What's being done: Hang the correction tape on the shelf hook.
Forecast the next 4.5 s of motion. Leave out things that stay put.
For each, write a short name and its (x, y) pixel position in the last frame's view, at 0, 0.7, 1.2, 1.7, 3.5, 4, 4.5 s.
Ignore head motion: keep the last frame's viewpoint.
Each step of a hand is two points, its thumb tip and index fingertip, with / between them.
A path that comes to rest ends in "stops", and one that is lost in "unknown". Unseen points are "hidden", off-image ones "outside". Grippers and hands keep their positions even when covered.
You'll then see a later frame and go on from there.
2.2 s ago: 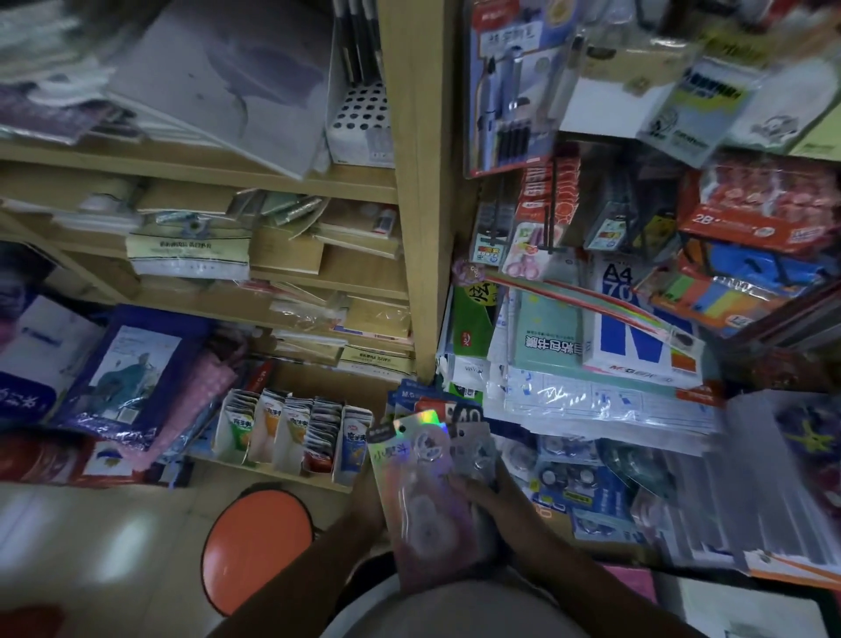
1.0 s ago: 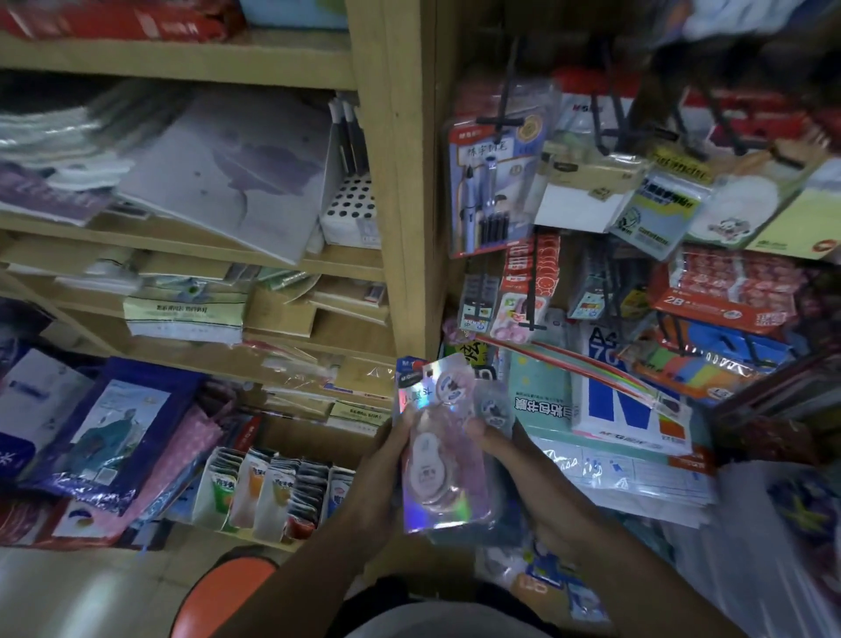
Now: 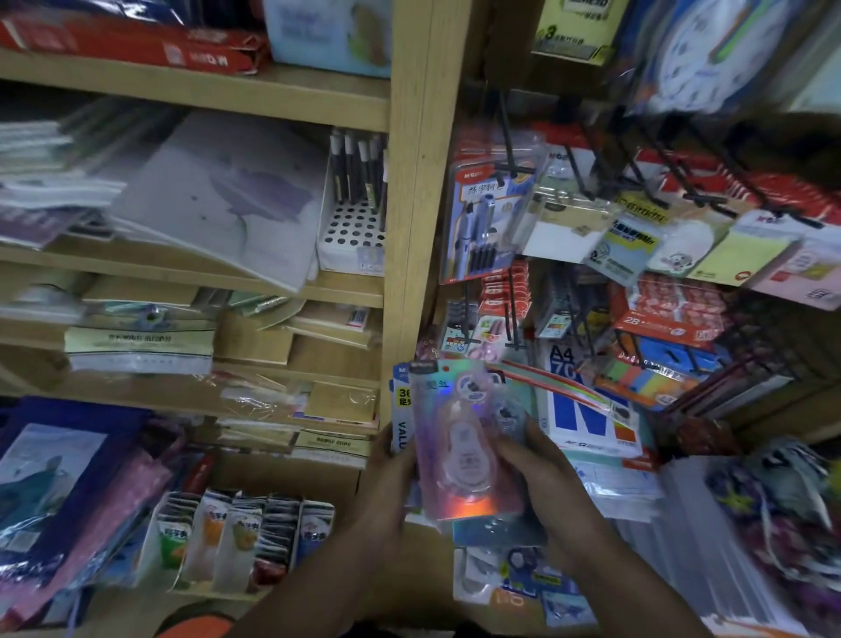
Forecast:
pink holographic correction tape pack: (467, 445) (467, 565) (489, 559) (534, 442) (536, 433) (486, 533) (491, 559)
green holographic correction tape pack: (513, 480) (410, 574) (431, 567) (480, 446) (473, 440) (414, 532) (429, 560)
white 40m correction tape pack: hidden (425, 452) (410, 488) (451, 410) (450, 371) (430, 421) (414, 469)
blue correction tape value pack: (405, 408) (381, 489) (374, 495) (411, 415) (418, 394) (370, 467) (364, 487)
left hand: (434, 435)/(429, 426) (411, 527)/(399, 479) (425, 561)/(403, 492) (474, 432)/(446, 396) (467, 407)/(459, 389) (393, 484)/(405, 482) (418, 525)/(402, 484)
right hand: (481, 434)/(473, 407) (454, 582)/(469, 497) (487, 635)/(479, 522) (530, 427)/(514, 397) (530, 417)/(517, 385) (454, 558)/(472, 476) (479, 616)/(478, 490)

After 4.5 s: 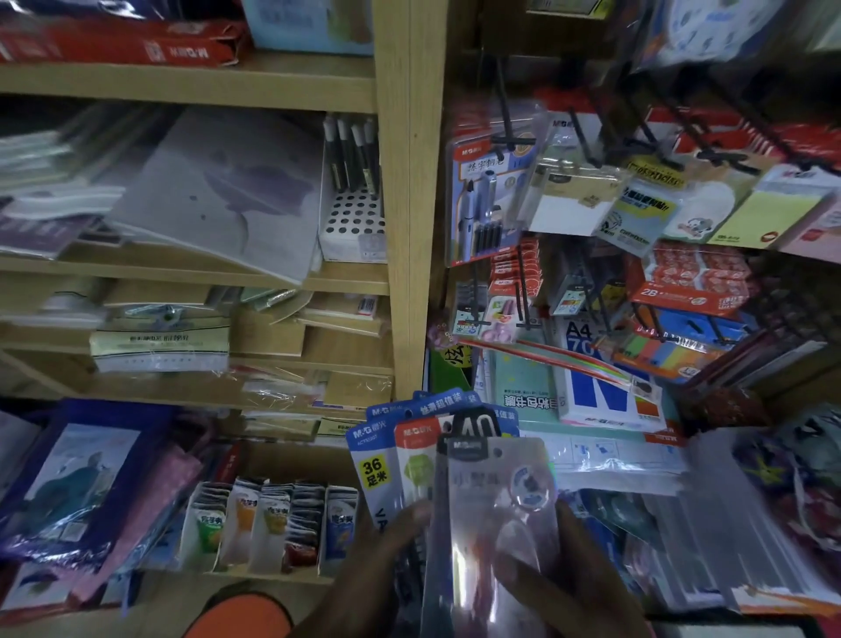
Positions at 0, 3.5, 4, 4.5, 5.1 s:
pink holographic correction tape pack: (502, 542) outside outside outside hidden
white 40m correction tape pack: (427, 454) (724, 62) (732, 52) (695, 57) (737, 53)
white 40m correction tape pack: hidden (705, 205) (699, 207) (675, 208) (711, 207)
blue correction tape value pack: (378, 474) (490, 101) (480, 97) (450, 88) (489, 68)
left hand: (432, 509)/(417, 469) outside/(540, 18) outside outside/(561, 14) outside/(587, 4)
right hand: (489, 599)/(489, 474) outside outside outside unknown

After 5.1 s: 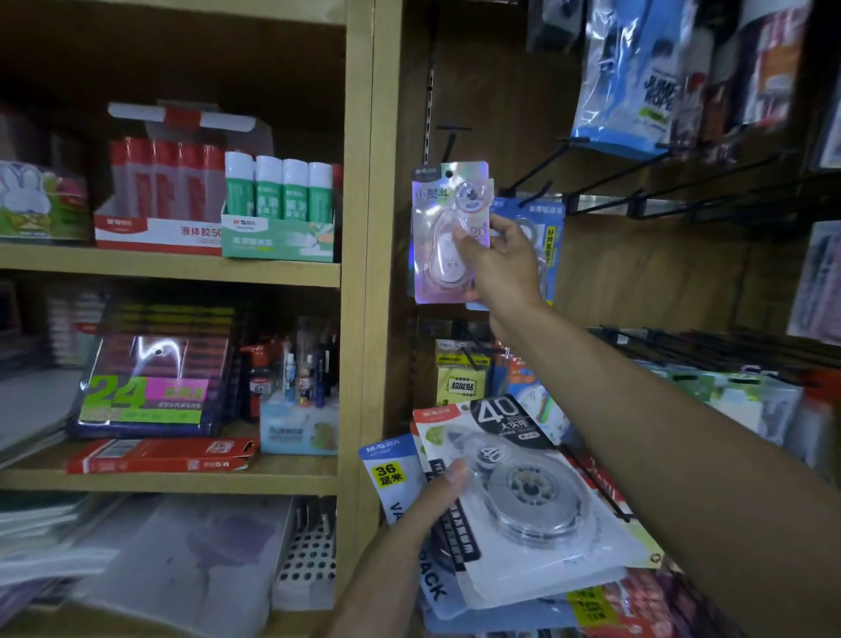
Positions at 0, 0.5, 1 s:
white 40m correction tape pack: (523, 497) (529, 483) (554, 524)
white 40m correction tape pack: (539, 592) (541, 577) (467, 547)
blue correction tape value pack: (401, 500) (402, 490) (414, 525)
left hand: (459, 463)/(451, 460) (463, 445)/(468, 438) (464, 505)/(458, 489)
right hand: (454, 229)/(471, 222) (456, 228)/(473, 203) (452, 236)/(469, 224)

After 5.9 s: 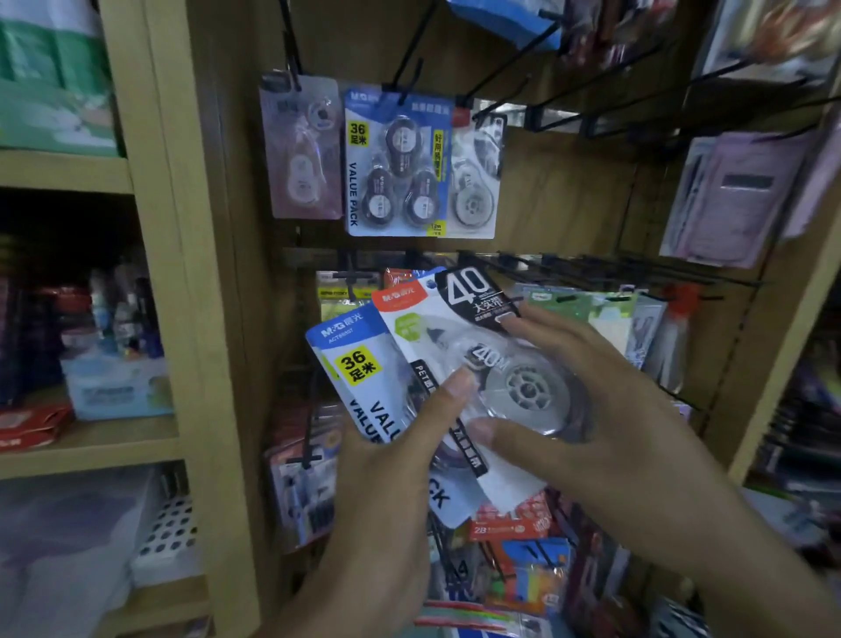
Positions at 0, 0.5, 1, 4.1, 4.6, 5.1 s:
blue correction tape value pack: hidden hidden hidden (412, 159) (401, 162) (376, 148)
blue correction tape value pack: hidden hidden hidden hidden (413, 313) (395, 272)

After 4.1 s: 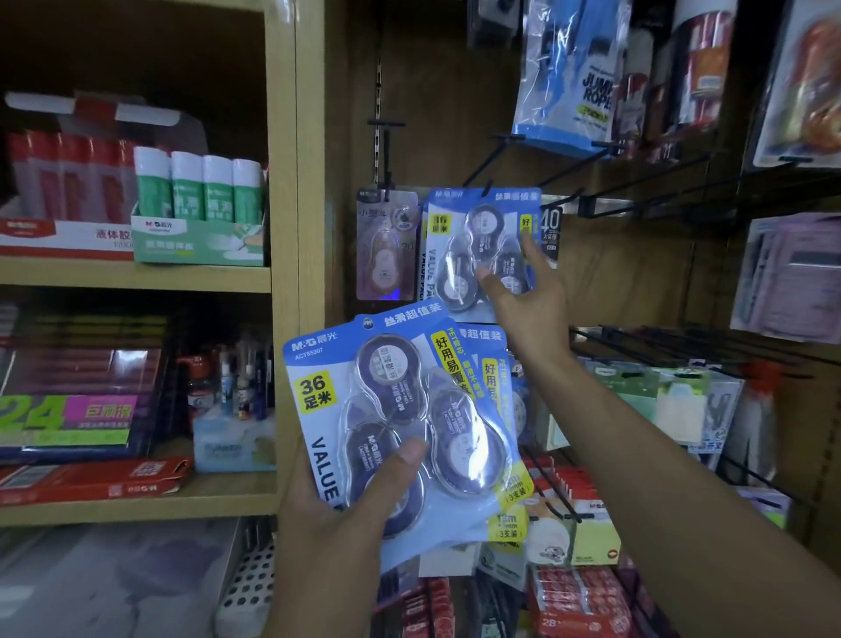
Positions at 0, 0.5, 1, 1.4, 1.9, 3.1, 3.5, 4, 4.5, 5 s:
blue correction tape value pack: (481, 253) (468, 251) (462, 259) (462, 259) (462, 259) (462, 259) (462, 259) hidden hidden hidden
blue correction tape value pack: hidden (401, 429) (396, 433) (403, 441) (475, 392) (490, 242) (482, 253) (467, 255) (464, 263) (464, 263)
blue correction tape value pack: hidden (497, 398) (477, 360) (480, 372) (424, 467) (406, 412) (404, 408) (427, 414) (431, 417) (424, 407)
blue correction tape value pack: hidden hidden hidden hidden (352, 423) (309, 378) (307, 373) (337, 373) (333, 400) (317, 397)
right hand: (481, 267)/(525, 230) (466, 266)/(500, 225) (458, 363)/(469, 294) (455, 481)/(456, 378) (504, 413)/(513, 338) (503, 271)/(527, 219) (498, 277)/(517, 233) (477, 277)/(502, 229) (487, 368)/(516, 302) (453, 448)/(481, 373)

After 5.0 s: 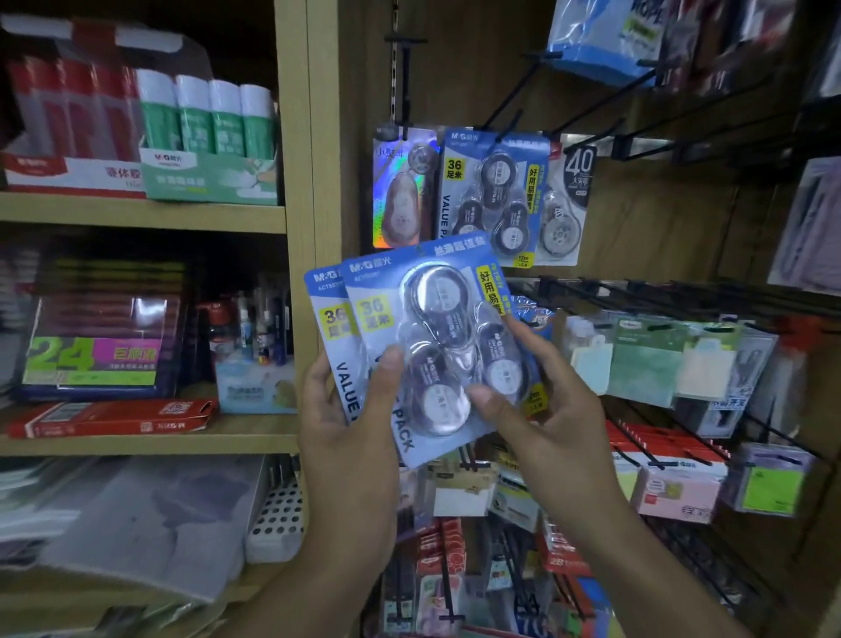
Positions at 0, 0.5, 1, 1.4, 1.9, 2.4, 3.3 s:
blue correction tape value pack: (444, 349) (524, 176) (513, 194) (498, 184) (507, 135) hidden hidden
blue correction tape value pack: (336, 335) (408, 341) (435, 323) (464, 318) (476, 249) (517, 179) (497, 198)
left hand: (400, 356)/(373, 334) (381, 348)/(371, 337) (401, 327)/(394, 308) (436, 323)/(430, 294) (445, 243)/(437, 237) (499, 207)/(447, 143) (469, 245)/(466, 182)
right hand: (474, 390)/(504, 317) (528, 206)/(574, 162) (525, 225)/(565, 179) (503, 238)/(533, 179) (560, 194)/(565, 169) (530, 220)/(574, 154) (509, 243)/(539, 183)

